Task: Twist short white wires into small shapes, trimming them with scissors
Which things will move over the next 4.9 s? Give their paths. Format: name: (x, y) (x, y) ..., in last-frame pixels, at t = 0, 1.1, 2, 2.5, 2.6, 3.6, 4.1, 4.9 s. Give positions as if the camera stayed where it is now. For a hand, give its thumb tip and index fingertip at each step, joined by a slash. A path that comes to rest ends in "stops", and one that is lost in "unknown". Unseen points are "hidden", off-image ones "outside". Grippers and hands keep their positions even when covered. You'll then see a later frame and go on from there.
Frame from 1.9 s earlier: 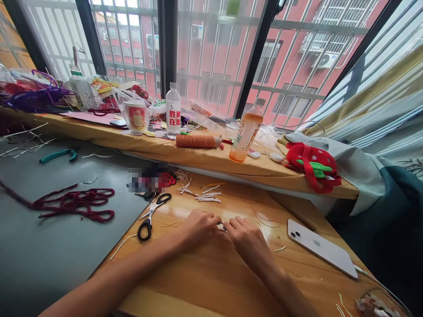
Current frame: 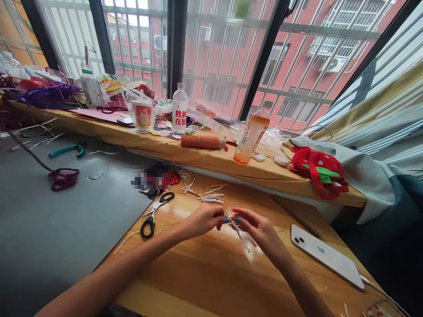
bundle of white wires: (239, 232) (236, 230) (235, 227) (237, 223) (236, 223) (233, 226) (230, 229) (229, 231)
left hand: (227, 218)/(224, 226) (227, 218)/(232, 220) (225, 216)/(228, 219) (229, 225)/(234, 221) (230, 223)/(234, 219) (220, 217)/(228, 212) (222, 214)/(223, 209) (226, 215)/(226, 216)
right hand: (240, 218)/(231, 210) (233, 220)/(226, 213) (235, 216)/(230, 210) (236, 217)/(231, 210) (236, 216)/(231, 210) (231, 219)/(225, 214) (228, 220)/(223, 214) (228, 221)/(222, 214)

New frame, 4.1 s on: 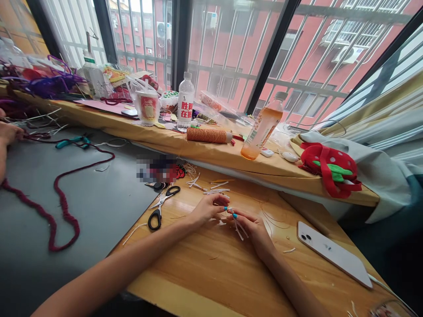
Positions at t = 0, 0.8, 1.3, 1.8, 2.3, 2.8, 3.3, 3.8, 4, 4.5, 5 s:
bundle of white wires: (237, 225) (236, 226) (238, 222) (239, 223) (238, 223) (237, 225) (237, 226) (237, 223) (235, 219) (232, 218) (229, 217)
left hand: (229, 209)/(230, 204) (234, 210)/(233, 212) (230, 208)/(231, 205) (230, 210)/(236, 207) (229, 211)/(234, 210) (226, 211)/(233, 212) (227, 210)/(230, 210) (229, 211)/(233, 213) (229, 214)/(235, 209) (230, 212)/(231, 212) (229, 212)/(231, 213)
right hand: (235, 215)/(229, 209) (235, 216)/(229, 209) (238, 212)/(234, 206) (238, 212)/(233, 206) (237, 212)/(233, 206) (235, 213)/(230, 206) (233, 214)/(227, 208) (234, 213)/(229, 206) (234, 213)/(231, 205) (233, 220)/(227, 215) (233, 219)/(228, 218)

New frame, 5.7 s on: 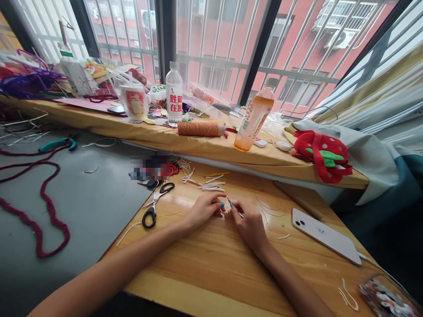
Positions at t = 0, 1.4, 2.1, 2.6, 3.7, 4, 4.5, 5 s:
black-handled scissors: (155, 199) (155, 199) (155, 199) (155, 199) (155, 199) (155, 199) (164, 207) (213, 183)
bundle of white wires: (227, 204) (227, 210) (231, 221) (231, 221) (227, 210) (222, 220) (224, 216) (224, 216)
left hand: (223, 205)/(228, 197) (218, 209)/(225, 210) (221, 211)/(224, 215) (219, 211)/(225, 211) (219, 209)/(226, 213) (205, 204)/(203, 199) (155, 232)/(153, 221) (206, 196)/(209, 175)
right hand: (234, 207)/(231, 208) (241, 202)/(239, 204) (234, 215)/(223, 207) (231, 216)/(228, 216) (231, 210)/(228, 216) (233, 211)/(226, 211) (247, 198)/(245, 186) (234, 215)/(224, 198)

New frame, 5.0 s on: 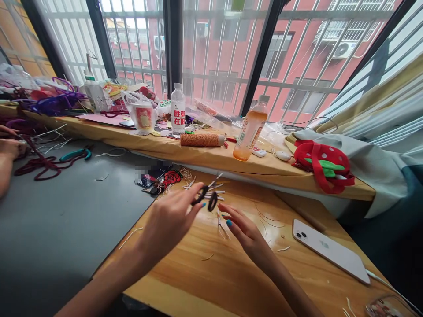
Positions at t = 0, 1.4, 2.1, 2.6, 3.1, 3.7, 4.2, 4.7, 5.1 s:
black-handled scissors: (208, 191) (256, 220) (241, 224) (241, 226) (249, 223) (243, 224) (247, 216) (244, 211) (222, 225)
bundle of white wires: (221, 225) (225, 205) (224, 204) (225, 208) (221, 204) (225, 210) (193, 177) (183, 183) (183, 183)
left hand: (200, 203)/(203, 183) (218, 202)/(225, 204) (220, 198)/(224, 197) (221, 200)/(229, 200) (214, 196)/(222, 197) (220, 200)/(227, 202) (188, 177)/(195, 172) (208, 197)/(207, 194) (204, 189)/(205, 190)
right hand: (228, 222)/(219, 205) (252, 224)/(243, 218) (241, 234)/(241, 237) (238, 235)/(242, 239) (243, 228)/(245, 231) (238, 233)/(245, 237) (241, 218)/(240, 221) (247, 220)/(245, 204) (231, 223)/(223, 211)

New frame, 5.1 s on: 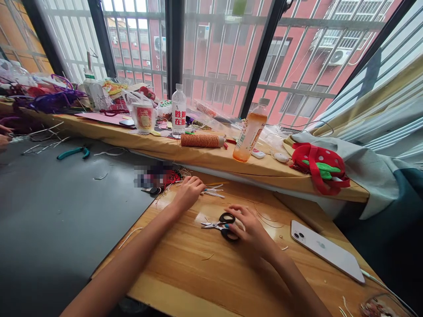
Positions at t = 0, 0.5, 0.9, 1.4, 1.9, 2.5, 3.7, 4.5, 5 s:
black-handled scissors: (221, 225) (222, 227) (222, 227) (215, 221) (153, 216) stops
short white wire: hidden (236, 199) (269, 191) (267, 206) (267, 200) (233, 208) (231, 211) (227, 219) (232, 215)
small bunch of white wire pieces: (212, 192) (217, 201) (221, 200) stops
left hand: (204, 190)/(204, 191) (219, 197)/(220, 198) (217, 207)/(222, 200) (212, 222)/(215, 221) (233, 231)/(232, 227) (231, 207)/(235, 207) (231, 212)/(236, 209) (223, 216)/(222, 216) (229, 213)/(230, 217)
right hand: (230, 224)/(223, 211) (245, 208)/(242, 207) (269, 197)/(265, 196) (261, 209)/(265, 213) (268, 204)/(267, 207) (233, 215)/(233, 221) (236, 210)/(232, 222) (232, 217)/(234, 228) (232, 212)/(233, 222)

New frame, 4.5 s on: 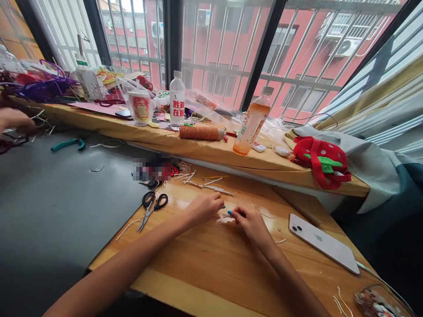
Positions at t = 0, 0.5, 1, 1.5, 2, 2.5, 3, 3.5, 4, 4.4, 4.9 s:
short white wire: (226, 212) (231, 208) (231, 207) (233, 205) (226, 212) (226, 212) (234, 208) (230, 205) (224, 215) (237, 206) (233, 209)
left hand: (222, 209)/(221, 209) (228, 206)/(228, 210) (224, 214)/(227, 219) (230, 219)/(232, 219) (225, 209)/(223, 213) (227, 211)/(227, 213) (227, 210)/(228, 218) (227, 213)/(229, 217) (221, 212)/(221, 213) (231, 214)/(234, 221) (233, 213)/(236, 207)
right hand: (231, 210)/(233, 220) (231, 205)/(231, 215) (237, 203)/(237, 215) (234, 206)/(231, 216) (232, 213)/(231, 222) (232, 213)/(234, 223) (238, 203)/(236, 214) (234, 206)/(230, 211) (229, 216)/(227, 221) (240, 198)/(235, 206) (238, 200)/(235, 208)

